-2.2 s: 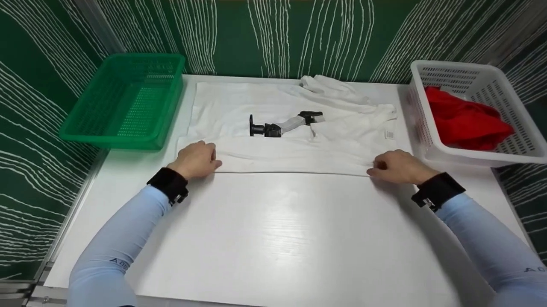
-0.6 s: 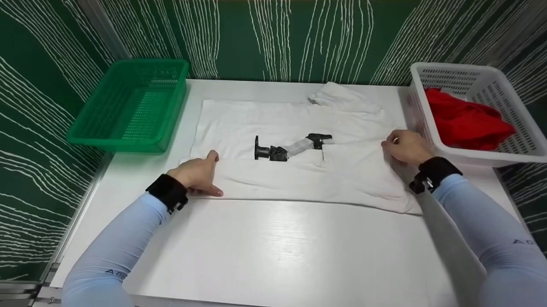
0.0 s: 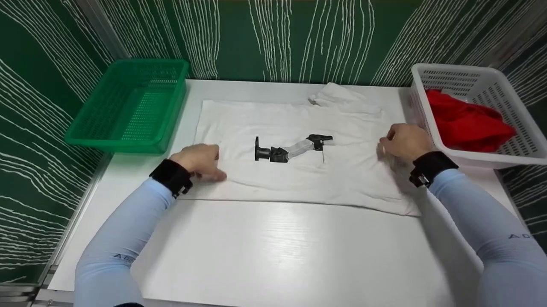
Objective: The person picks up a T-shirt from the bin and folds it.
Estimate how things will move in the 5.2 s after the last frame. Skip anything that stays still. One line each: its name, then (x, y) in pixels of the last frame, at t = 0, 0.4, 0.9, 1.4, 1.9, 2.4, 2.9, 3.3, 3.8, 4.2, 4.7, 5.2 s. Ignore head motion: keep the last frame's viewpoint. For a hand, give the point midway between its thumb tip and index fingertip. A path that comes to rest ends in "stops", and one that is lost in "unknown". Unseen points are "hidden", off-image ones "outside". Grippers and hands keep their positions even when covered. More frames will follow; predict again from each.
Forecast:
white T-shirt: (296, 153) (295, 153) (295, 154) (295, 153) (295, 153) (295, 152) (294, 151) (295, 167) stops
left hand: (232, 165) (225, 108) (221, 108) (226, 110) (229, 109) (229, 104) (213, 100) (205, 139) (214, 166) (216, 165) (210, 164) (205, 152)
right hand: (396, 138) (385, 111) (384, 115) (370, 113) (369, 96) (364, 101) (387, 93) (408, 129) (364, 163) (378, 157) (409, 158) (414, 165)

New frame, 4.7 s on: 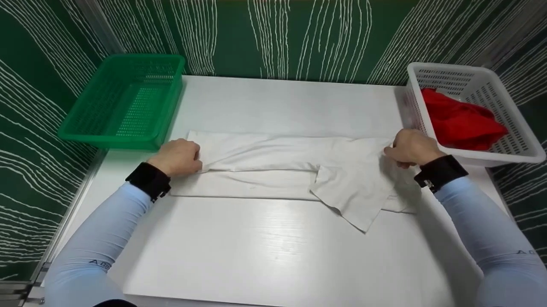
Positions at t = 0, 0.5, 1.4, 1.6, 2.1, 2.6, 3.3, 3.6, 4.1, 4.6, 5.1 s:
left hand: (207, 161) (202, 148) (202, 148) (208, 154) (209, 136) (213, 141) (250, 147) (240, 136) (238, 134) (293, 169) (346, 173)
right hand: (404, 156) (409, 163) (392, 167) (370, 185) (362, 193) (376, 189) (400, 138) (402, 146) (416, 156) (406, 134) (402, 130)

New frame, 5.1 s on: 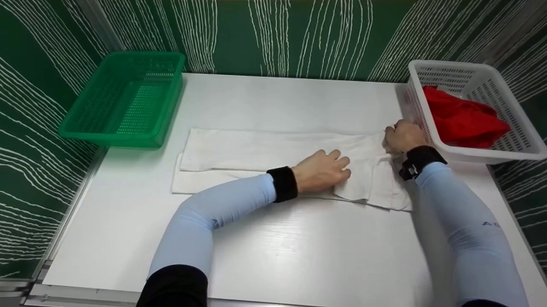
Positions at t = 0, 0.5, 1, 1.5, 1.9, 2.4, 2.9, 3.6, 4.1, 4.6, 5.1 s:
left hand: (346, 170) (355, 171) (367, 136) (366, 130) (381, 134) (380, 137) (314, 138) (235, 150) (233, 161) (247, 181) (293, 214)
right hand: (403, 127) (410, 126) (411, 140) (416, 142) (405, 138) (411, 149) (364, 144) (359, 153) (393, 166) (347, 148) (319, 119)

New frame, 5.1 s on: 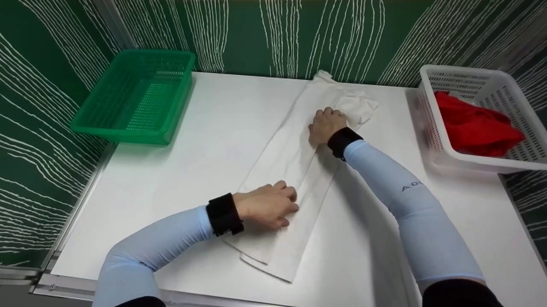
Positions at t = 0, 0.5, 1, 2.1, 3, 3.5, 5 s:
white T-shirt: (299, 166) (304, 166) (304, 165) (308, 146) (307, 141) (308, 147) hidden
left hand: (298, 217) (334, 223) (278, 266) (297, 120) (299, 176) (294, 190) unknown
right hand: (327, 122) (309, 116) (332, 269) (341, 129) (336, 181) (343, 194) unknown

